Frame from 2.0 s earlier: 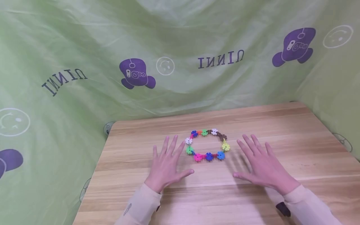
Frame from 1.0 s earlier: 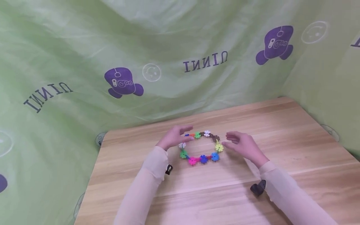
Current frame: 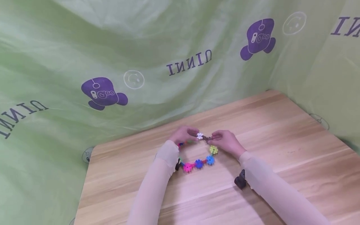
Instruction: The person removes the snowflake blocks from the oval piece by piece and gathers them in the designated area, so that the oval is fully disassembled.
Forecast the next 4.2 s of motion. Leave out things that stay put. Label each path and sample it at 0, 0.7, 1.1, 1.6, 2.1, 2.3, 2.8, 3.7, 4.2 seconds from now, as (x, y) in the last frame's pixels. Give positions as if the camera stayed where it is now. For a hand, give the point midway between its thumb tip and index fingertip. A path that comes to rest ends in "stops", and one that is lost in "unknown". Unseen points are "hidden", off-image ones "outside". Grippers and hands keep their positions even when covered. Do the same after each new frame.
multicolored snowflake block chain: (188, 167) (187, 169) (186, 173) (184, 178) (184, 182) (183, 183) (182, 184) (190, 197) (192, 198)
brown snowflake block: (205, 138) (206, 138) (205, 141) (202, 143) (201, 144) (200, 146) (200, 146) (200, 150) (199, 151)
brown snowflake block: (210, 139) hidden hidden hidden (207, 146) (206, 146) (207, 147) (207, 150) (206, 151)
yellow snowflake block: (214, 150) (214, 152) (213, 154) (211, 157) (210, 159) (209, 161) (209, 162) (211, 164) (211, 164)
light blue snowflake block: (210, 160) (209, 162) (209, 166) (207, 169) (207, 171) (207, 172) (206, 174) (210, 177) (210, 177)
left hand: (200, 137) (202, 140) (201, 143) (199, 144) (198, 144) (197, 145) (194, 144) (177, 157) (176, 156)
right hand: (211, 139) (207, 140) (205, 142) (202, 145) (200, 147) (200, 148) (200, 148) (202, 152) (201, 152)

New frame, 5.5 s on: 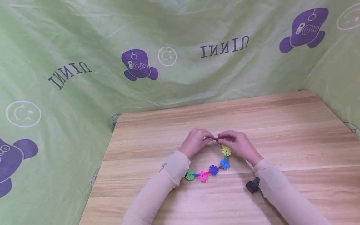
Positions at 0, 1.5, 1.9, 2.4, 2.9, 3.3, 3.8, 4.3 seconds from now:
brown snowflake block: (212, 139) (212, 139) (211, 139) (210, 140) (210, 139) (194, 130) (167, 124) (166, 127)
left hand: (214, 139) (215, 141) (214, 141) (213, 141) (212, 139) (195, 131) (167, 125) (166, 127)

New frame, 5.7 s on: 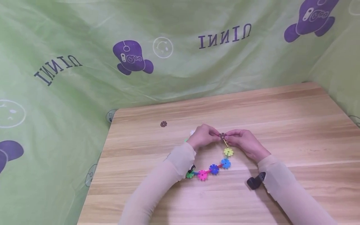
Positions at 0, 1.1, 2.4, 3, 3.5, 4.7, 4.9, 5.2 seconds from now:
brown snowflake block: (222, 136) (224, 138) (221, 134) (183, 119) (177, 123) stops
left hand: (221, 138) (223, 139) (221, 137) (184, 121) (177, 124) (230, 146) stops

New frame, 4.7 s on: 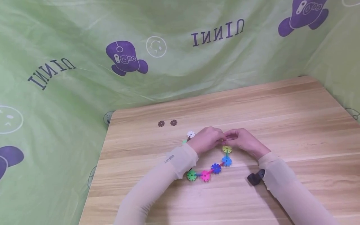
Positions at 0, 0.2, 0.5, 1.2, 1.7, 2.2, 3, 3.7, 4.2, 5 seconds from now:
yellow snowflake block: hidden hidden (222, 142) (194, 118) (183, 119) stops
yellow snowflake block: (227, 149) (227, 150) (227, 149) (226, 149) (227, 149) (226, 148) (224, 149) (220, 145) (217, 141) (213, 135)
teal snowflake block: (227, 155) (227, 155) (227, 155) (227, 155) (227, 155) (226, 155) (227, 155) (223, 150) (220, 147) (216, 141)
light blue snowflake block: (227, 161) (227, 161) (226, 161) (226, 161) (227, 161) (226, 161) (228, 162) (224, 157) (222, 154) (218, 146)
left hand: (227, 143) (226, 143) (225, 142) (193, 118) (180, 119) (183, 120) (216, 144) (220, 143) (219, 141) (215, 135)
right hand: (223, 141) (223, 141) (225, 142) (225, 144) (226, 144) (226, 146) (228, 148) (224, 143) (222, 144) (219, 146)

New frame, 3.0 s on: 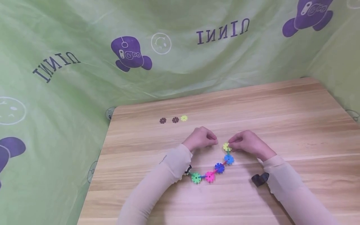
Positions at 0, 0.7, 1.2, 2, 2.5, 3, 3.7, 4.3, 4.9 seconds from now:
multicolored snowflake block chain: (210, 177) (210, 176) (209, 173) (210, 170) (210, 169) (209, 170) (210, 170) (212, 168) (212, 167)
yellow snowflake block: (227, 147) (223, 142) (220, 138) (216, 132) (217, 133) (215, 134) (196, 123) (155, 127) (154, 127)
teal snowflake block: (228, 153) (224, 148) (222, 144) (218, 139) (219, 139) (217, 140) (220, 140) (222, 137) (222, 137)
light blue snowflake block: (229, 159) (225, 155) (223, 151) (220, 144) (221, 146) (220, 147) (222, 147) (224, 145) (225, 144)
left hand: (218, 142) (222, 141) (221, 138) (217, 133) (219, 134) (217, 135) (196, 123) (154, 127) (167, 119)
right hand: (230, 146) (226, 141) (224, 142) (221, 144) (219, 142) (219, 142) (220, 142) (223, 140) (224, 141)

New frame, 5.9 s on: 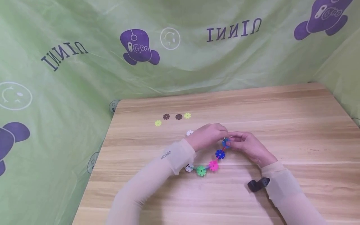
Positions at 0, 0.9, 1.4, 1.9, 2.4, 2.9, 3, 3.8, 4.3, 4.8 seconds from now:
multicolored snowflake block chain: (214, 166) (217, 169) (217, 170) (218, 169) (220, 168) (220, 167) (220, 167) (220, 163) stops
teal snowflake block: (226, 137) (220, 134) (217, 132) (179, 118) (167, 123) stops
light blue snowflake block: (226, 143) (224, 144) (224, 144) (225, 143) (227, 141) (227, 140) (226, 141) (225, 136) stops
left hand: (228, 139) (224, 137) (217, 132) (181, 120) (168, 123) (193, 124) (205, 128) (226, 138) (225, 135) (222, 135)

